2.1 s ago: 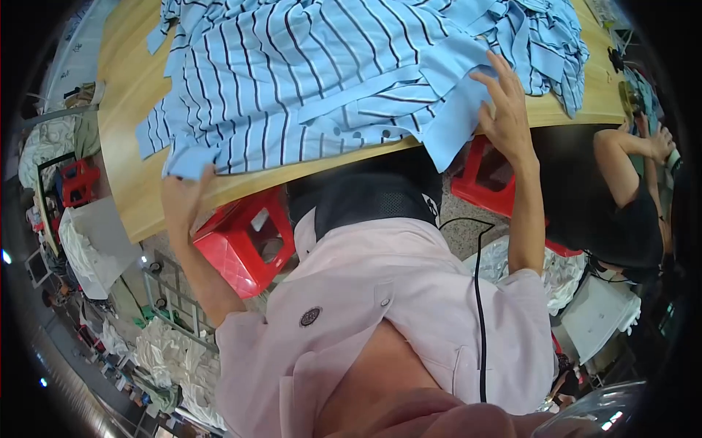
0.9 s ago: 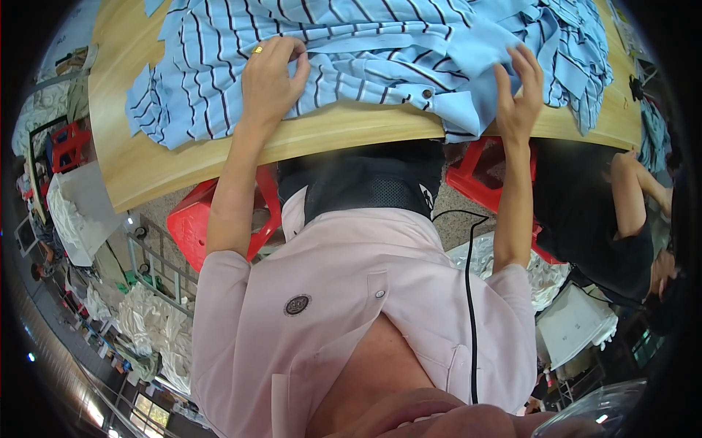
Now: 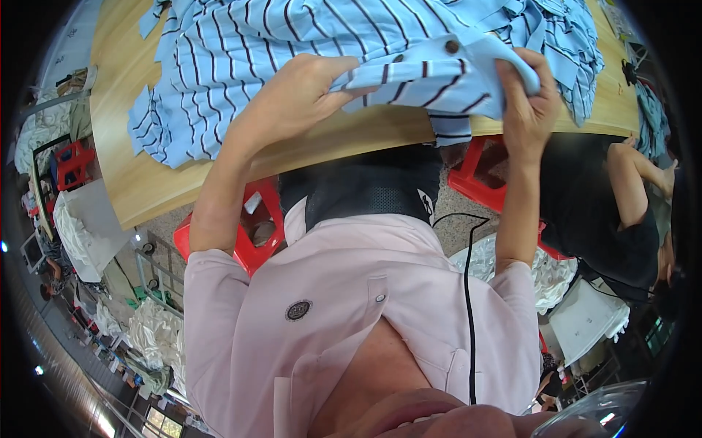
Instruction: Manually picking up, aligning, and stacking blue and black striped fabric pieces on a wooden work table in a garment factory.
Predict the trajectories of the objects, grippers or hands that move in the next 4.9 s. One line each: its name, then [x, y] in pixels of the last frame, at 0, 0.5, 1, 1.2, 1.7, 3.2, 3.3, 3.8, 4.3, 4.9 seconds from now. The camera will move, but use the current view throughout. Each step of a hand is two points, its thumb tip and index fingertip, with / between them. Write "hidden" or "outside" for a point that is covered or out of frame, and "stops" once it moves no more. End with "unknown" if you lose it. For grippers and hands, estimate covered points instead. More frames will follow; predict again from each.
light blue striped polo shirt: [313, 44] [334, 59] [330, 63] [324, 66] [304, 65] [274, 72] [267, 69] [267, 61] [311, 46] [313, 41]
left hand: [355, 96]/[363, 89] [354, 113]/[342, 75] [348, 115]/[356, 93] [351, 123]/[360, 92] [322, 95]/[312, 83] [312, 92]/[314, 83] [319, 92]/[319, 84] [320, 92]/[316, 86] [300, 92]/[302, 84] [303, 89]/[299, 87]
right hand: [495, 64]/[501, 60] [476, 103]/[478, 88] [478, 88]/[473, 66] [491, 72]/[486, 62] [466, 74]/[471, 62] [340, 96]/[324, 84] [343, 94]/[328, 84] [336, 98]/[325, 86] [322, 108]/[320, 97] [322, 111]/[323, 101]

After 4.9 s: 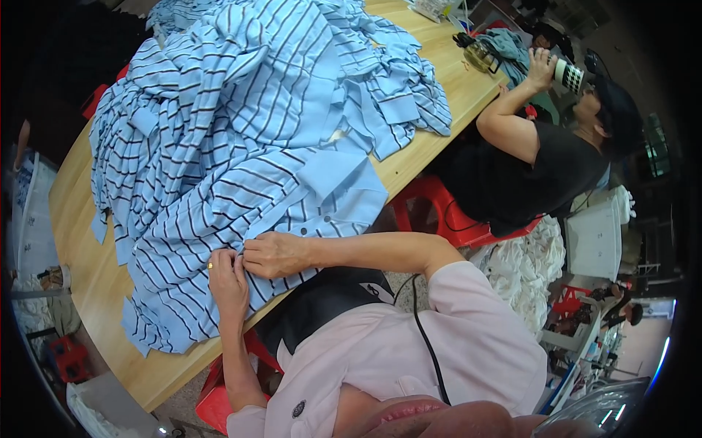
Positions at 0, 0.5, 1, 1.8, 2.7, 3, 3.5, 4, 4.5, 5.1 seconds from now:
light blue striped polo shirt: [225, 219] [234, 219] [236, 216] [231, 217] [229, 220] [227, 219] [229, 217] [230, 216] [230, 216] [233, 238]
left hand: [237, 258]/[233, 258] [235, 263]/[233, 259] [236, 272]/[234, 264] [238, 268]/[233, 262] [234, 266]/[232, 260] [236, 266]/[235, 255] [240, 266]/[237, 257] [239, 269]/[236, 262] [236, 267]/[235, 262] [244, 278]/[246, 266]

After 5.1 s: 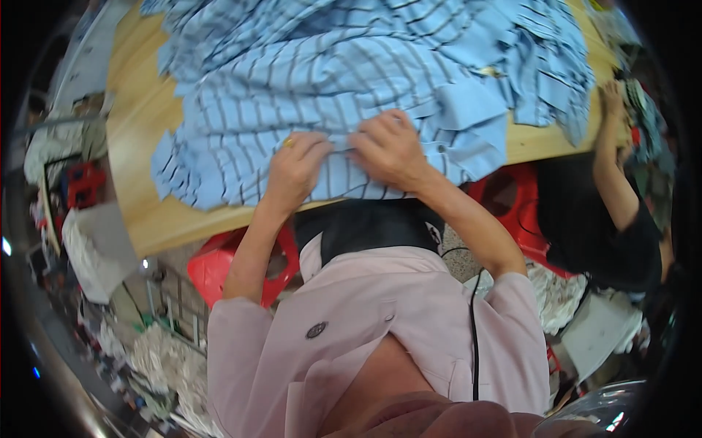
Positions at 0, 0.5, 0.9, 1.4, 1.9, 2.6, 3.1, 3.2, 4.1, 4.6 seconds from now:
light blue striped polo shirt: [329, 109] [317, 108] [318, 108] [321, 107] [323, 113] [348, 96] [341, 91] [338, 90] [339, 97] [342, 112]
left hand: [318, 156]/[327, 145] [351, 145]/[353, 132] [356, 140]/[355, 133] [354, 135]/[351, 130] [353, 143]/[350, 138] [343, 154]/[345, 142] [345, 152]/[344, 143] [345, 152]/[343, 143] [341, 146]/[336, 144] [358, 158]/[359, 143]
right hand: [356, 155]/[358, 147] [375, 157]/[368, 145] [373, 155]/[364, 142] [372, 156]/[366, 147] [374, 156]/[365, 146] [361, 161]/[369, 160] [360, 153]/[356, 142] [361, 153]/[357, 142] [365, 156]/[364, 148] [400, 164]/[395, 149]

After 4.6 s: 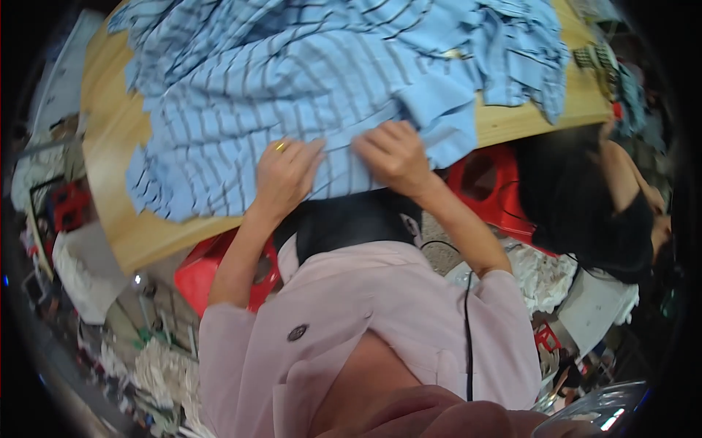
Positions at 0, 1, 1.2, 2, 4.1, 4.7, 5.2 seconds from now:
light blue striped polo shirt: [302, 112] [298, 111] [296, 111] [291, 109] [272, 115] [288, 113] [304, 115]
left hand: [322, 156]/[321, 141] [333, 140]/[337, 129] [336, 137]/[336, 130] [343, 134]/[341, 133] [346, 144]/[345, 139] [333, 150]/[342, 138] [335, 149]/[342, 131]
right hand: [365, 157]/[358, 143] [363, 160]/[353, 147] [358, 154]/[348, 140] [361, 151]/[353, 140] [362, 139]/[364, 135] [367, 136]/[367, 130] [406, 122]/[402, 100]

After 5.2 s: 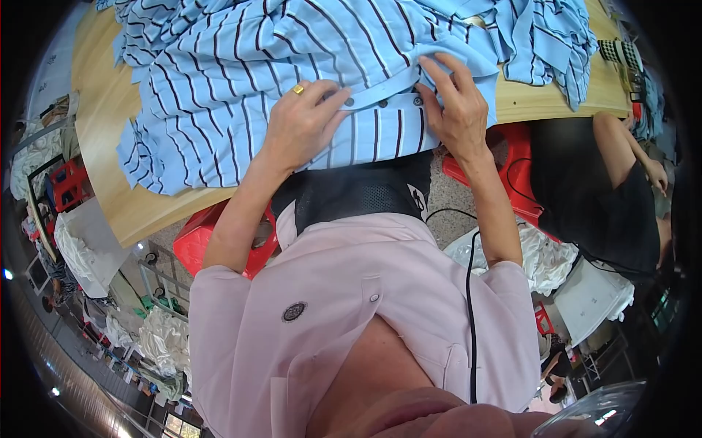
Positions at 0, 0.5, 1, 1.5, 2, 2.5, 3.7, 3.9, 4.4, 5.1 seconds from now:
left hand: [341, 112]/[349, 94] [329, 109]/[342, 101] [330, 129]/[340, 100] [349, 124]/[351, 96] [374, 98]/[373, 85] [368, 100]/[375, 85] [375, 87]/[374, 82] [377, 89]/[375, 84] [378, 95]/[379, 89] [377, 102]/[378, 96]
right hand: [422, 88]/[420, 65] [455, 78]/[455, 70] [454, 84]/[462, 71] [458, 82]/[475, 78] [437, 104]/[457, 104] [442, 105]/[451, 100] [397, 113]/[386, 97] [396, 111]/[388, 97] [397, 112]/[390, 98] [398, 100]/[394, 99]

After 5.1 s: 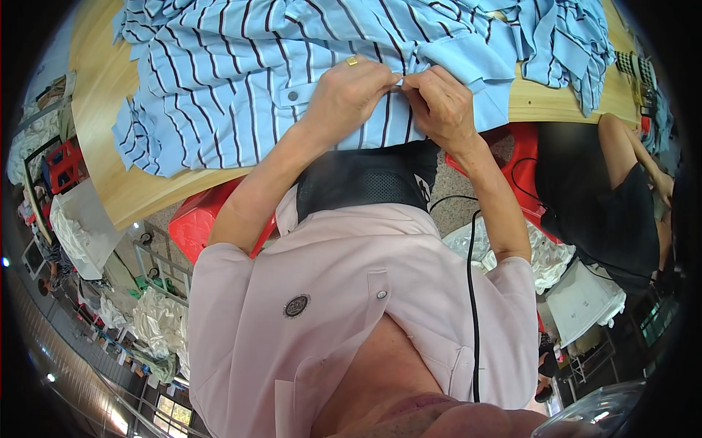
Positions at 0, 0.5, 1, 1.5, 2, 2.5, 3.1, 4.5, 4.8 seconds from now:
light blue striped polo shirt: [310, 57] [313, 55] [320, 50] [325, 54] [330, 42] [354, 32] [352, 26] [315, 29] [315, 29]
left hand: [388, 88]/[391, 82] [382, 92]/[392, 87] [403, 97]/[406, 82] [417, 74]/[414, 67] [404, 78]/[398, 73] [403, 77]/[397, 72] [403, 78]/[404, 75] [410, 94]/[414, 82] [408, 92]/[408, 80]
right hand: [410, 87]/[407, 86] [411, 93]/[410, 89] [427, 100]/[431, 85] [432, 97]/[429, 87] [423, 98]/[422, 94] [424, 97]/[425, 94] [422, 101]/[426, 98] [421, 93]/[420, 74] [424, 93]/[420, 82]

